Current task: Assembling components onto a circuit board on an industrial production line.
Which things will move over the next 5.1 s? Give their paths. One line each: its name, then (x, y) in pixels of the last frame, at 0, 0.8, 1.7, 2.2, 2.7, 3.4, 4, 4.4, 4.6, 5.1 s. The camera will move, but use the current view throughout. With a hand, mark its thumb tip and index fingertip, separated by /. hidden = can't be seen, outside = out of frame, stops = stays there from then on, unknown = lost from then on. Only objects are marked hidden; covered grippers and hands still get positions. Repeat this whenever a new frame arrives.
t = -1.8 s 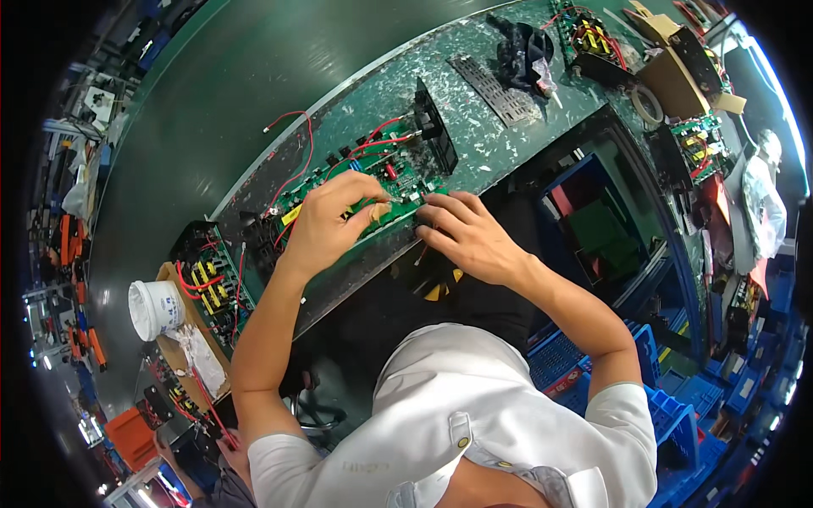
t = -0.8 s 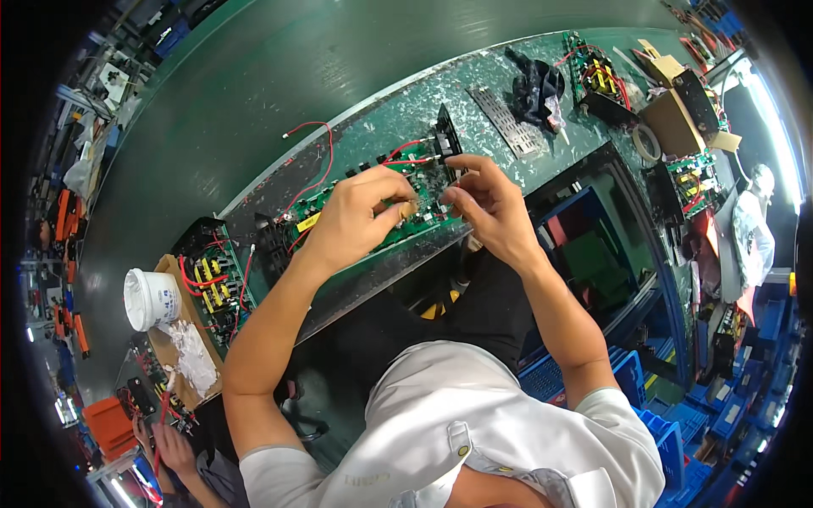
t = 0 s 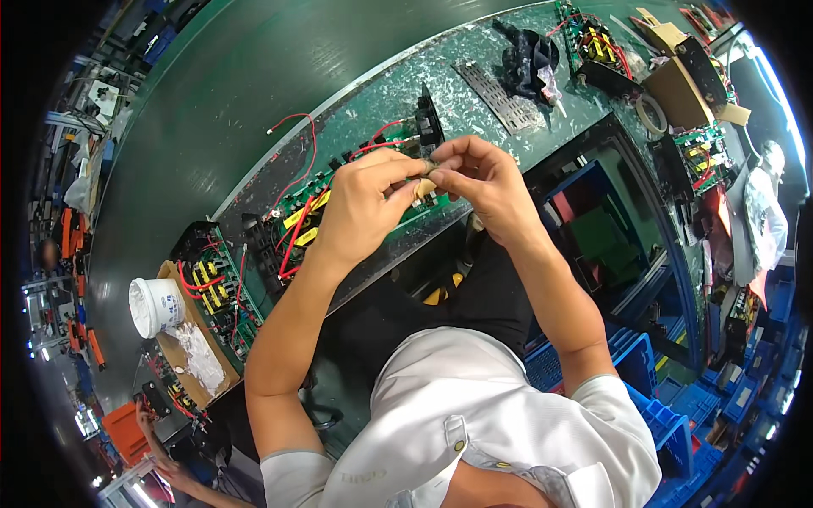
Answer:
black vented end panel: (429, 121) (422, 140) (434, 147) (418, 147) (435, 143) (427, 129) (434, 147) (433, 148) (428, 151) (433, 142)
left hand: (422, 184)/(426, 165) (387, 142)/(385, 133) (406, 135)/(408, 133) (394, 143)/(390, 135) (388, 141)/(378, 107) (400, 151)/(405, 136) (391, 140)/(394, 130) (395, 138)/(396, 129) (400, 136)/(401, 128) (438, 347)/(437, 333)
right hand: (434, 177)/(433, 156) (421, 159)/(411, 117) (445, 150)/(435, 113) (425, 165)/(415, 123) (430, 156)/(430, 114) (414, 142)/(420, 137) (427, 157)/(422, 120) (427, 159)/(421, 119) (424, 165)/(417, 123) (437, 149)/(434, 106)

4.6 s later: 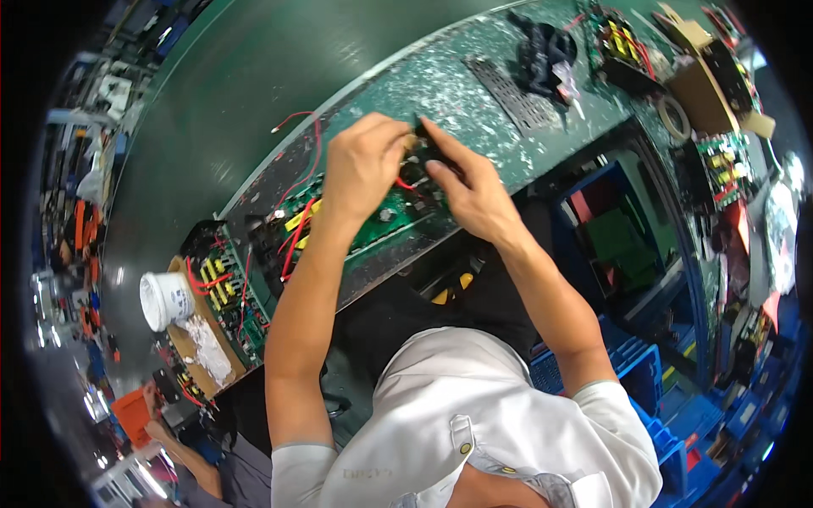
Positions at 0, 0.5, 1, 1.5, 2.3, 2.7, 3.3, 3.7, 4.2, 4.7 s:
black vented end panel: (434, 155) (435, 146) (422, 170) stops
thin red wire with white connector: (318, 133) (318, 133) (318, 133) (318, 133) (318, 133) (318, 133) (318, 133) (315, 122) (312, 170) (296, 193)
left hand: (406, 137)/(408, 129) (441, 351)/(442, 335) (457, 340)/(463, 324) (60, 266)/(60, 267) (195, 147)/(204, 132) (120, 177)/(119, 166) (183, 119)/(191, 106) (326, 149)/(326, 125) (299, 193)/(292, 174) (332, 229)/(316, 203)
right hand: (431, 168)/(425, 123) (446, 152)/(442, 105) (328, 183)/(314, 155) (290, 343)/(269, 308) (315, 343)/(316, 327) (324, 313)/(299, 341) (308, 408)/(326, 418) (373, 185)/(362, 171) (352, 173)/(349, 166) (361, 219)/(337, 195)

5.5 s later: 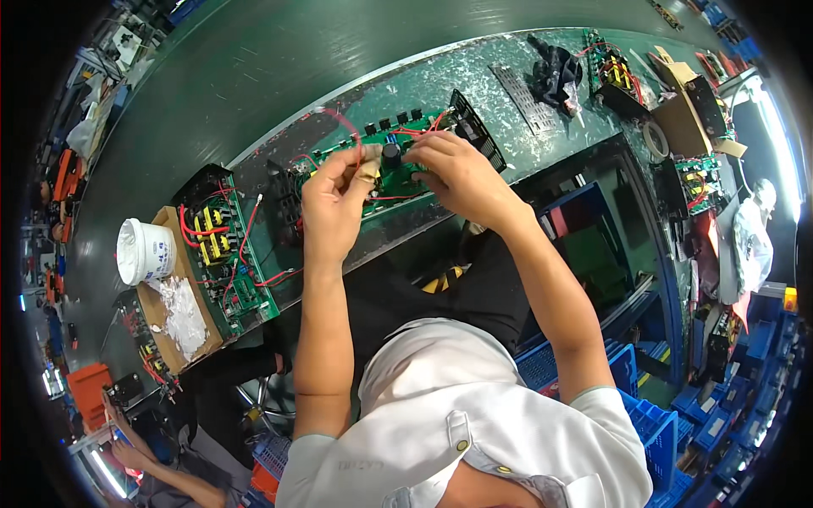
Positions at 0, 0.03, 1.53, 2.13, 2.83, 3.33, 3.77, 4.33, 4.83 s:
thin red wire with white connector: (352, 130) (358, 130) (406, 142) (408, 155) (401, 197) (397, 190) (397, 191) (404, 164) (418, 176)
thin red wire with white connector: (391, 198) (391, 198) hidden (418, 172) (420, 196) (401, 211) (403, 216) (403, 209) (417, 202)
left hand: (374, 169)/(377, 157) (367, 166)/(374, 157) (389, 162)/(400, 154) (417, 179)/(414, 154) (426, 208)/(427, 168) (414, 224)/(413, 187) (418, 228)/(418, 195) (414, 224)/(413, 192) (412, 213)/(413, 198)
right hand: (422, 178)/(406, 166) (426, 180)/(407, 167) (446, 145)/(438, 137) (433, 175)/(430, 161) (440, 197)/(436, 197) (426, 210)/(427, 210) (425, 218)/(425, 218) (422, 215)/(420, 218) (460, 170)/(466, 165)

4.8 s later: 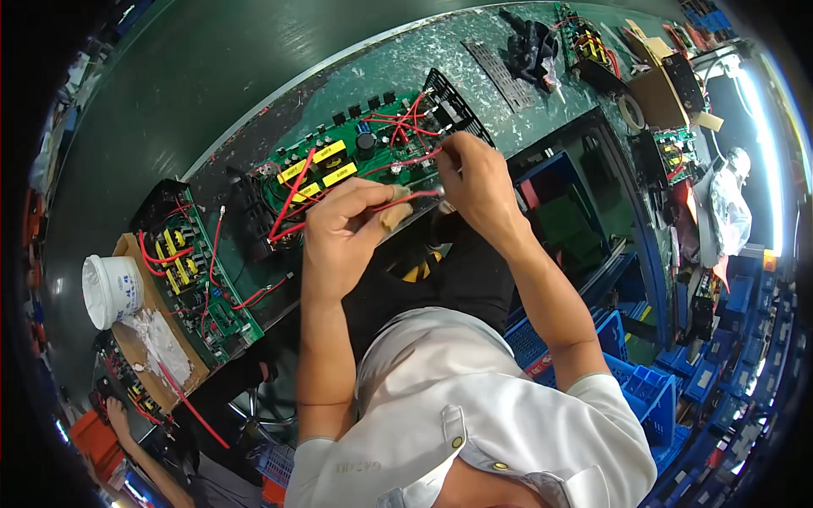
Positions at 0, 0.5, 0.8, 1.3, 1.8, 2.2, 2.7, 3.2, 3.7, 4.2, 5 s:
glue tube wrapped in black cloth: (535, 53) (535, 53) (535, 53) (535, 53) (535, 53) (535, 53) (535, 53) (535, 53) (535, 53) (527, 60) (573, 134)
thin red wire with white connector: (394, 165) (380, 164) (379, 163) (404, 182) (391, 164) (370, 157) (356, 133) stops
thin red wire with white connector: (404, 199) (379, 245) (385, 247) (382, 222) (389, 197) (399, 205) (410, 177) (405, 171) (399, 178) (409, 192) (400, 161)
left hand: (395, 209)/(394, 192) (377, 247)/(377, 222) (384, 252)/(384, 224) (384, 222)/(386, 197) (380, 221)/(366, 190) (391, 217)/(381, 187) (390, 189)/(389, 168) (386, 185)/(379, 170) (386, 189)/(381, 166) (390, 225)/(392, 195) (395, 179)/(392, 159)
right hand: (440, 155)/(446, 149) (431, 157)/(437, 157) (428, 159)/(435, 157) (433, 164)/(435, 155) (419, 187)/(413, 198) (411, 206)/(406, 208) (448, 156)/(450, 155) (432, 156)/(441, 156) (427, 167)/(440, 161) (530, 70)/(539, 73) (587, 143)/(560, 144)

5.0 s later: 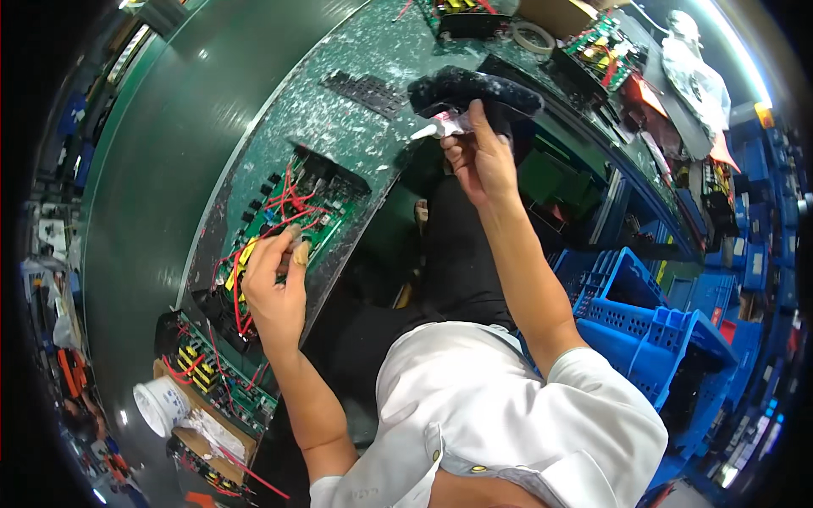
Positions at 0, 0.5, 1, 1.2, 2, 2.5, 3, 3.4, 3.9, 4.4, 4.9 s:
glue tube wrapped in black cloth: (470, 102) (416, 195) (414, 191) (415, 190) (418, 192) (416, 194) (431, 165) (432, 19) (409, 34) stops
flat black perforated plate: (365, 94) (365, 94) (365, 94) (365, 94) (365, 94) (365, 94) (365, 94) (365, 94) (364, 84) (233, 190) (248, 214)
thin red wire with white connector: (307, 226) (319, 211) (318, 207) (318, 205) (319, 205) (317, 205) (288, 246) stops
left hand: (302, 248)/(293, 233) (313, 225)/(307, 207) unknown
right hand: (479, 105)/(455, 122) (388, 213)/(383, 204) (391, 210)/(378, 202) (392, 215)/(377, 213) (401, 213)/(386, 209) (396, 221)/(384, 212) (405, 183)/(403, 162) (422, 38)/(428, 30) (387, 91)/(400, 69) (254, 166)/(245, 166) (265, 194)/(255, 198)

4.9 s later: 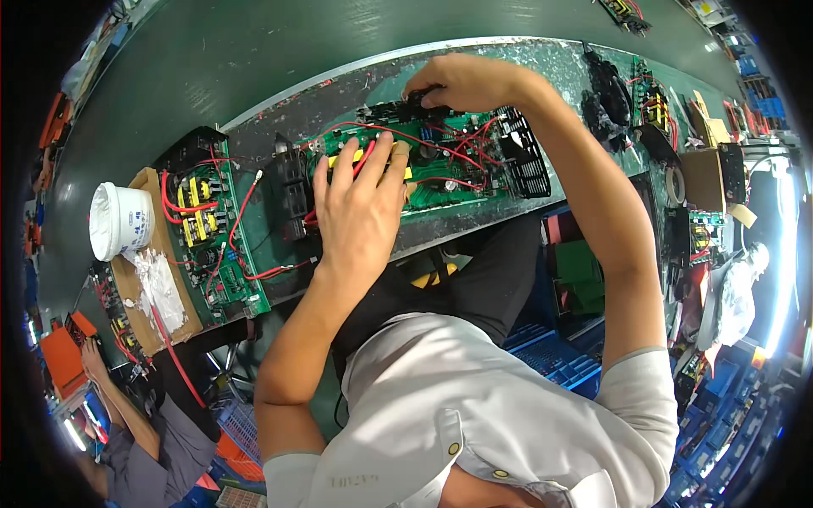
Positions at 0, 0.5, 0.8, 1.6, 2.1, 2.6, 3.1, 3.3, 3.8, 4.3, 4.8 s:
flat black perforated plate: (400, 113) (402, 126) (359, 120) (355, 134) (563, 113) (441, 218) (408, 200) (404, 198) (401, 198) stops
left hand: (402, 187)/(399, 152) (405, 189)/(398, 152) (409, 191)/(402, 156) (406, 189)/(401, 157) (351, 128)/(357, 119) (351, 125)/(354, 104) (363, 211)/(352, 190) (368, 208)/(355, 184) (368, 204)/(342, 183) (368, 211)/(356, 186) (368, 212)/(360, 186)
right hand: (425, 109)/(406, 102) (431, 123)/(411, 114) (394, 113)/(374, 107) (396, 127)/(371, 116) (567, 129)/(556, 108) (479, 221)/(473, 195) (433, 198)/(429, 172) (424, 198)/(422, 174) (430, 198)/(440, 175) (431, 197)/(435, 177) (431, 200)/(435, 180)

